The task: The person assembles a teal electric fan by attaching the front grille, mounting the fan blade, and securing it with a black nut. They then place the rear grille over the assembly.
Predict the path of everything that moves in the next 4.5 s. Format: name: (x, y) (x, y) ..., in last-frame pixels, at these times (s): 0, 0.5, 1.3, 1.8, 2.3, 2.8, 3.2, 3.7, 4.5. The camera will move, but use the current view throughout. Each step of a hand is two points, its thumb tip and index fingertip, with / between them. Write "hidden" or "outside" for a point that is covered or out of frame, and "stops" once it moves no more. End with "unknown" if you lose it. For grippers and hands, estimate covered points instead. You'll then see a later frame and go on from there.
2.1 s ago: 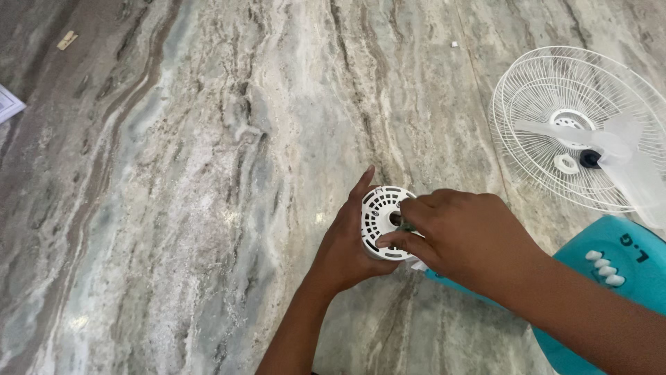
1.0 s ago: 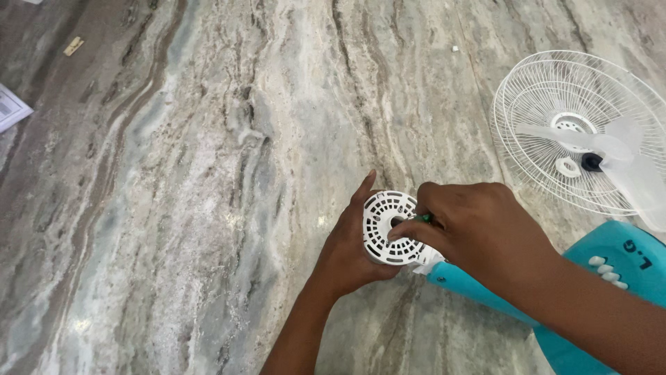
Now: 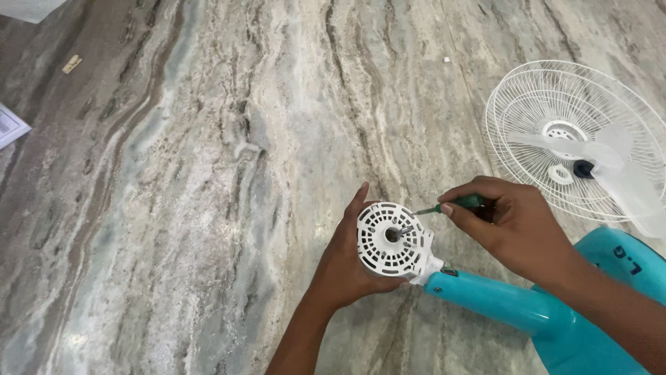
green-handled screwdriver: (447, 206) (424, 204) (420, 202) (411, 196) (440, 218) (432, 226) (431, 224) (429, 225) (417, 233)
teal fan body with white motor housing: (489, 298) (486, 296) (484, 295) (484, 297) (489, 297) (485, 297) (484, 298) (484, 298) (488, 312)
right hand: (447, 211)/(444, 207) (424, 204)/(423, 202) (412, 205)/(423, 203) (396, 194)/(430, 203) (436, 212)/(439, 218) (429, 219)/(434, 223) (425, 221)/(435, 226) (422, 227)/(435, 228) (419, 223)/(413, 191)

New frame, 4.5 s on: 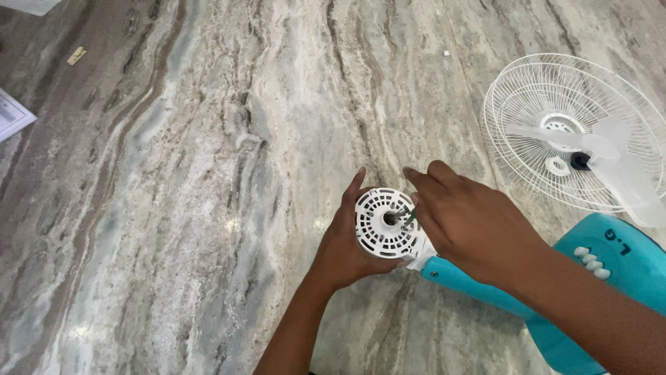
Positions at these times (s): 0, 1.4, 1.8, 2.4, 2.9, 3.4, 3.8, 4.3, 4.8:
green-handled screwdriver: (413, 215) (423, 214) (432, 211) (415, 213) (426, 210) (430, 217) (446, 206) (429, 203) (421, 206)
right hand: (414, 205)/(409, 176) (427, 210)/(423, 191) (419, 221)/(432, 208) (419, 210)/(426, 189) (425, 210)/(443, 197) (429, 218)/(476, 220) (440, 212)/(440, 203) (427, 213)/(426, 197) (430, 216)/(420, 202)

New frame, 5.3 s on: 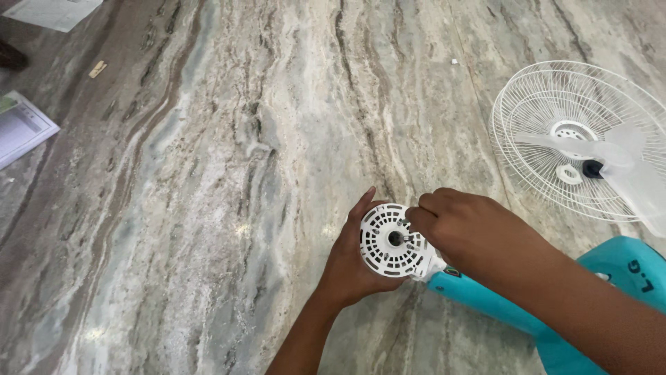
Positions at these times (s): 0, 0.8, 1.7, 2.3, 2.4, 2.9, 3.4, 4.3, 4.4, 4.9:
green-handled screwdriver: (409, 222) (408, 218) (427, 246) (423, 242) (423, 242) (428, 243) (419, 235) (411, 235) stops
right hand: (444, 246)/(418, 226) (414, 217)/(434, 218) (425, 260)/(427, 242) (419, 252)/(427, 237) (418, 252)/(426, 238) (416, 252)/(425, 239) (406, 246)/(431, 238) (410, 246)/(417, 217) (413, 245)/(419, 222) (405, 240)/(428, 232)

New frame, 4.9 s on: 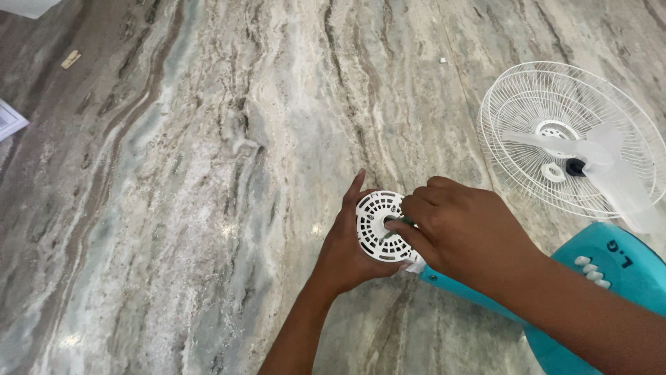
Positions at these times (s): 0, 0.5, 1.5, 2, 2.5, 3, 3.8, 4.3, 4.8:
green-handled screwdriver: (401, 224) (400, 233) (404, 230) (401, 233) (405, 214) (390, 197) stops
teal fan body with white motor housing: (480, 298) (422, 278) (469, 296) (426, 277) (474, 293) (474, 286) (472, 286) (472, 284) (475, 289)
right hand: (394, 230)/(415, 223) (406, 247)/(395, 207) (395, 229)/(430, 227) (405, 244)/(395, 222) (405, 230)/(408, 214) (395, 207)/(396, 195) (405, 208)/(396, 195) (391, 210)/(392, 197) (385, 205)/(390, 194)

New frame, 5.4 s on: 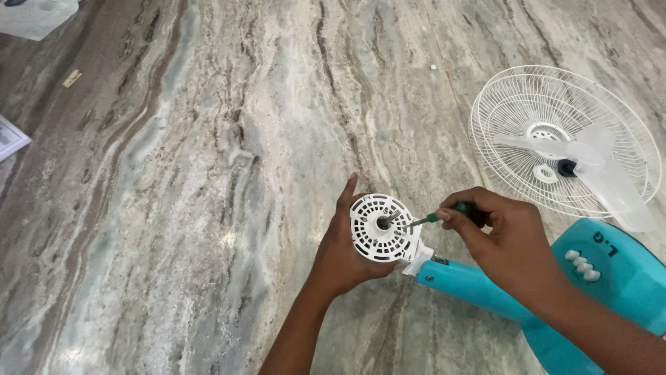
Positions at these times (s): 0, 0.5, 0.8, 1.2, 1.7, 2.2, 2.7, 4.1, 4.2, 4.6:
green-handled screwdriver: (437, 216) (426, 216) (423, 217) (413, 210) (410, 214) (416, 212) (411, 223) (422, 213) (425, 213) (421, 207)
left hand: (400, 268)/(350, 175) (402, 267)/(350, 174) (403, 268)/(352, 175) (403, 268)/(352, 174) (403, 267)/(351, 175) (402, 268)/(353, 174) (403, 267)/(350, 174) (411, 260)/(343, 182) stops
right hand: (444, 216)/(442, 209) (427, 216)/(433, 215) (414, 218)/(440, 224) (390, 218)/(430, 217) (407, 204)/(395, 183) (399, 217)/(432, 207) (409, 214)/(422, 212) (398, 216)/(441, 223) (403, 214)/(433, 218) (424, 209)/(425, 198)

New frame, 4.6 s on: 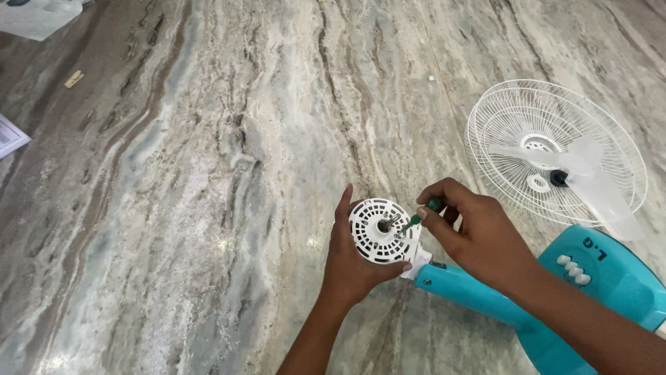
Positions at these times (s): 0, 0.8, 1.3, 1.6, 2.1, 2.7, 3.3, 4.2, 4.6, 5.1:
green-handled screwdriver: (420, 215) (418, 224) (418, 219) (419, 222) (418, 228) (423, 220) (412, 229) (556, 190) (632, 186) (539, 214)
teal fan body with white motor housing: (475, 295) (474, 298) (476, 295) (474, 294) (472, 298) (474, 293) (474, 295) (493, 296) (498, 297) (481, 280)
left hand: (411, 269)/(347, 187) (411, 268)/(349, 186) (412, 268)/(350, 186) (411, 268)/(350, 186) (411, 270)/(350, 186) (410, 268)/(349, 185) (409, 268)/(349, 186) (402, 271)/(347, 189) (400, 269)/(346, 188) (387, 263)/(347, 199)
right hand: (423, 216)/(424, 206) (424, 218)/(424, 205) (414, 218)/(429, 206) (409, 217)/(442, 224) (424, 223)/(416, 204) (411, 231)/(428, 218) (404, 216)/(441, 234) (570, 173)/(567, 188) (613, 182)/(611, 194) (531, 233)/(536, 219)

